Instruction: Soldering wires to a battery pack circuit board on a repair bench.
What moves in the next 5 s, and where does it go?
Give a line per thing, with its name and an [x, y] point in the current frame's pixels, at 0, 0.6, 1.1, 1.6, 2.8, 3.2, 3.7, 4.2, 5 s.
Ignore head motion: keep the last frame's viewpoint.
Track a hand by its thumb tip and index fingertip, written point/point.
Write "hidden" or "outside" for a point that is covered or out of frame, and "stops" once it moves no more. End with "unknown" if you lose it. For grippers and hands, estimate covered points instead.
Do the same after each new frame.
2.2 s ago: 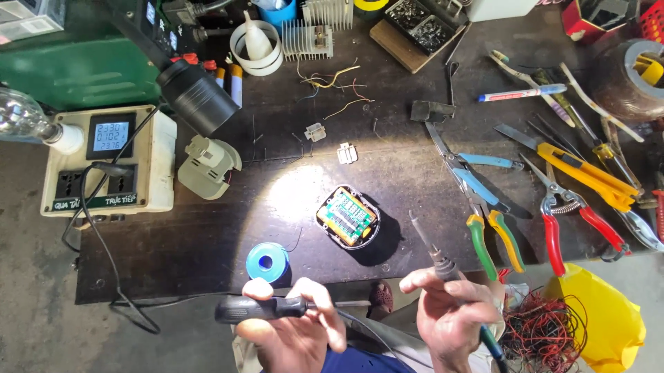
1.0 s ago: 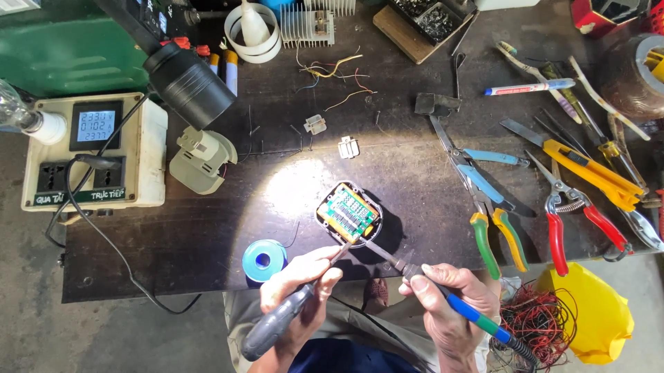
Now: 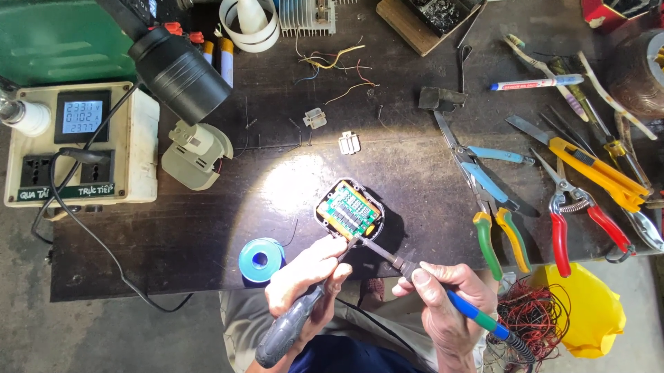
black-handled screwdriver: [302, 308] [302, 310] [304, 308] [301, 307] [297, 304] [298, 297] [312, 279] [313, 273] [308, 282]
blue soldering iron: [437, 289] [436, 289] [438, 288] [437, 292] [449, 290] [461, 291] [443, 259] [444, 246] [438, 248]
left hand: [344, 273]/[336, 267] [343, 270]/[333, 270] [343, 268]/[333, 270] [340, 263]/[331, 268] [338, 259]/[332, 270] [338, 260]/[331, 267] [337, 251]/[334, 257] [336, 239]/[336, 259] [336, 250]/[328, 259]
right hand: [418, 272]/[421, 273] [415, 273]/[422, 273] [416, 273]/[423, 274] [412, 277]/[420, 276] [430, 274]/[438, 271] [446, 280]/[453, 269] [437, 255]/[435, 245] [434, 270]/[426, 259] [418, 241]/[423, 241]

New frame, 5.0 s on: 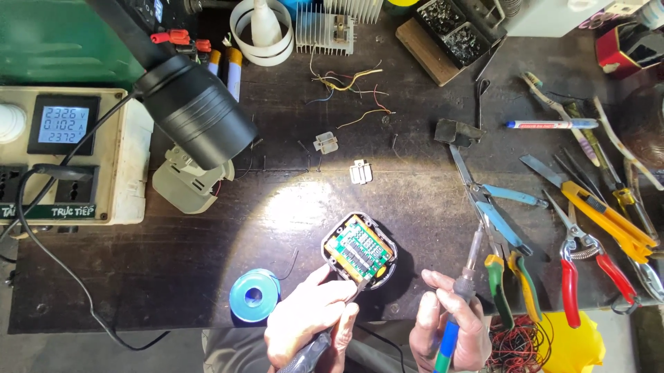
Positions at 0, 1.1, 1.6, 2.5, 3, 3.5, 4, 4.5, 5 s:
black-handled screwdriver: [319, 347] [319, 342] [320, 341] [322, 345] [319, 343] [240, 313] [264, 248] [308, 210] [308, 210]
blue soldering iron: [458, 306] [432, 291] [429, 286] [429, 287] [428, 285] [426, 289] [431, 273] [441, 271] [442, 266]
open battery pack with green circuit board: [359, 252] [359, 252] [359, 252] [359, 252] [359, 252] [359, 252] [382, 269] [388, 276] [392, 276]
left hand: [350, 309]/[341, 318] [346, 306]/[343, 316] [345, 304]/[341, 324] [360, 327]/[343, 329] [352, 310]/[340, 321] [276, 274]/[271, 249] [276, 221]/[279, 171] [282, 193]/[315, 183] [375, 275]/[360, 299]
right hand: [435, 296]/[440, 296] [362, 295]/[421, 278] [358, 288]/[417, 279] [360, 283]/[419, 278] [361, 284]/[418, 277] [342, 301]/[416, 272] [394, 315]/[424, 269] [404, 313]/[431, 273] [415, 308]/[432, 265]

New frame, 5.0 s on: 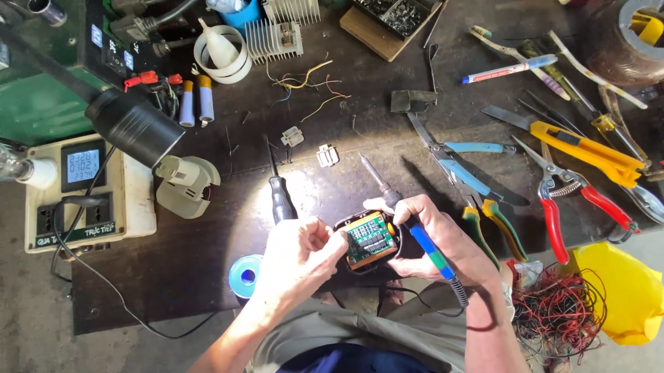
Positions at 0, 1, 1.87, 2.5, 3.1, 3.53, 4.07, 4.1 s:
blue soldering iron: [411, 223] [408, 225] [410, 229] [411, 230] [495, 291] [449, 311] [465, 285] [470, 283]
blue solder wire spool: [247, 277] [247, 277] [247, 277] [263, 280] [263, 281] [269, 288] [301, 282] [302, 282]
left hand: [339, 237]/[329, 259] [307, 248]/[317, 259] [334, 244]/[334, 260] [267, 269]/[267, 262] [260, 283]/[259, 261] [290, 273]/[287, 261] [296, 254]/[301, 263] [296, 257]/[300, 264]
right hand: [394, 265]/[399, 223] [390, 268]/[394, 229] [393, 268]/[398, 230] [390, 273]/[398, 233] [533, 347]/[481, 289] [441, 309]/[454, 289] [479, 300]/[466, 272] [472, 290]/[456, 269]

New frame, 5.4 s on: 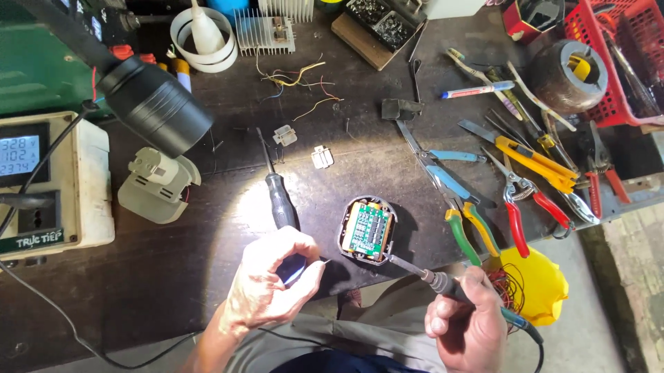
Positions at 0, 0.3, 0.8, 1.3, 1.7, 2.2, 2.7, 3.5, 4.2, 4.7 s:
blue soldering iron: [463, 293] [463, 296] [446, 310] [440, 309] [434, 305] stops
blue solder wire spool: [293, 271] [292, 272] [292, 271] [305, 270] stops
left hand: [321, 262]/[315, 263] [320, 263]/[315, 261] [325, 264]/[323, 254] [327, 251]/[329, 251] [325, 250]/[329, 253] [327, 251]/[327, 249] stops
right hand: [470, 277]/[464, 292] [466, 281]/[460, 295] [435, 307]/[442, 299] [429, 300]/[427, 298] [434, 291]/[412, 293] [434, 290]/[413, 297] stops

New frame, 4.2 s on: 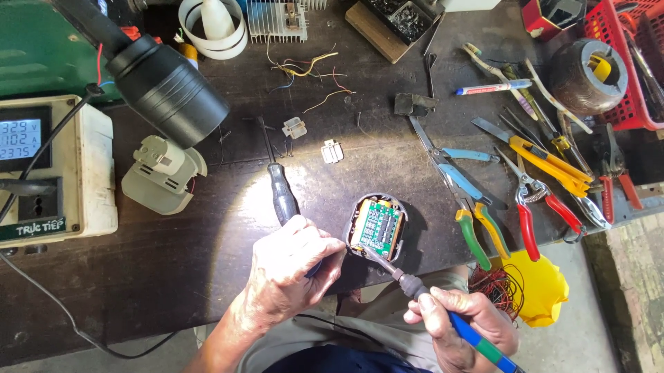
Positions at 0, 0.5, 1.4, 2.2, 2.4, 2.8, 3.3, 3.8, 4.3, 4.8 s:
blue soldering iron: [438, 305] [439, 304] [448, 308] [447, 307] [447, 306] [479, 302] [420, 226] [421, 234] [413, 234] [427, 248]
open battery pack with green circuit board: [376, 227] [376, 227] [376, 227] [376, 227] [376, 227] [376, 227] [383, 232] [385, 233] [386, 232] [394, 236]
blue solder wire spool: [313, 268] [312, 268] [310, 271] [310, 271] [310, 271] [259, 271] [211, 252] stops
left hand: [338, 247]/[342, 250] [339, 249]/[340, 250] [339, 256]/[339, 255] [340, 257]/[341, 254] [339, 257]/[342, 254] [285, 246]/[285, 243] [328, 265]/[326, 249] [355, 256]/[344, 236] [358, 251]/[346, 236] [272, 211]/[292, 193]
right hand: [439, 293]/[419, 298] [440, 293]/[418, 298] [437, 288]/[437, 287] [435, 287]/[435, 287] [435, 289]/[435, 288] [490, 305]/[480, 295] [379, 277]/[410, 210] [368, 275]/[420, 222] [371, 269]/[413, 227] [362, 261]/[428, 236]

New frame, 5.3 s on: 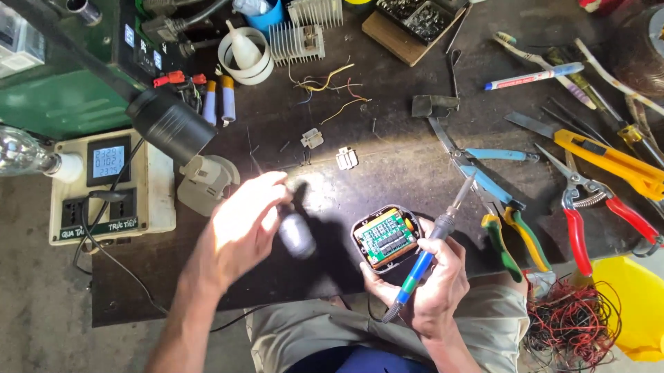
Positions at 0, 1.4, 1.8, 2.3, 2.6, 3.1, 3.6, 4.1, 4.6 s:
black-handled screwdriver: [287, 218] [287, 280] [288, 269] [290, 273] [290, 273] [285, 272] [292, 283] [294, 290] [299, 290]
left hand: [269, 216]/[284, 198] [328, 262]/[318, 260] [331, 252]/[332, 244] [336, 254]/[334, 246] [336, 255]/[333, 249] [337, 254]/[333, 246] [342, 255]/[343, 246] [346, 259]/[341, 253] [352, 256]/[349, 253]

